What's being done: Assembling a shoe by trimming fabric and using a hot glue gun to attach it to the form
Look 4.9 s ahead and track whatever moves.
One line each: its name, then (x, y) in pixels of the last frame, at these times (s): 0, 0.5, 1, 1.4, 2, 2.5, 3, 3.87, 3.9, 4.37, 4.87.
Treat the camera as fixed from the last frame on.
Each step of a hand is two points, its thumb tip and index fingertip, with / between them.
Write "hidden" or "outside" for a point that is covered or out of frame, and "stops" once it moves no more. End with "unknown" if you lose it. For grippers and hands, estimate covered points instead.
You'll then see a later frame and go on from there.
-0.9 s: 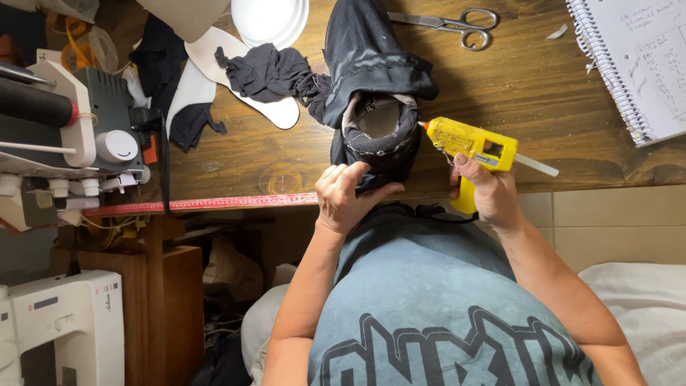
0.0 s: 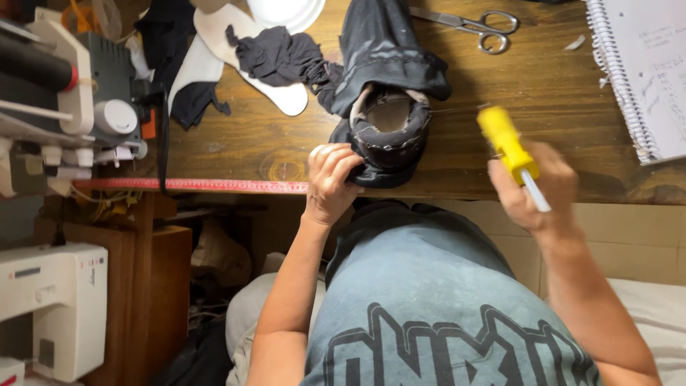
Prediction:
yellow hot glue gun: (508, 146) (534, 111) stops
shoe covered in black fabric: (386, 88) (375, 98) (369, 97) (349, 119) (353, 110) (355, 96) (366, 88) (368, 74) (369, 73) (376, 84) (352, 57)
left hand: (362, 171)/(359, 159) (344, 172)/(353, 174) (346, 184)/(353, 183) (323, 148)/(337, 147) (365, 114)/(376, 120) (390, 124)/(393, 130) (403, 112)/(394, 120) (441, 52)/(416, 66) (443, 52)/(417, 64) (439, 38)/(429, 64) (362, 171)/(370, 44)
right hand: (495, 159)/(517, 150) (504, 162)/(561, 124) (415, 191)/(413, 191) (434, 164)/(443, 163) (385, 116)/(381, 112) (356, 111)/(373, 92) (403, 153)/(440, 98) (349, 149)/(437, 84) (351, 146)/(437, 85) (384, 102)/(430, 127) (405, 68)/(405, 71)

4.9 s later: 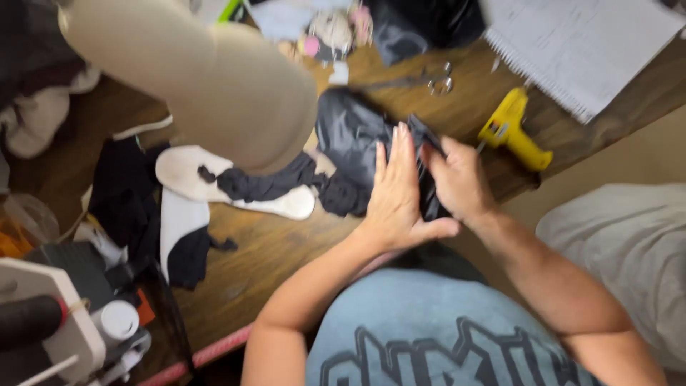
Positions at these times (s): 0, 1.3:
left hand: (459, 239)/(407, 137) (437, 162)/(439, 136)

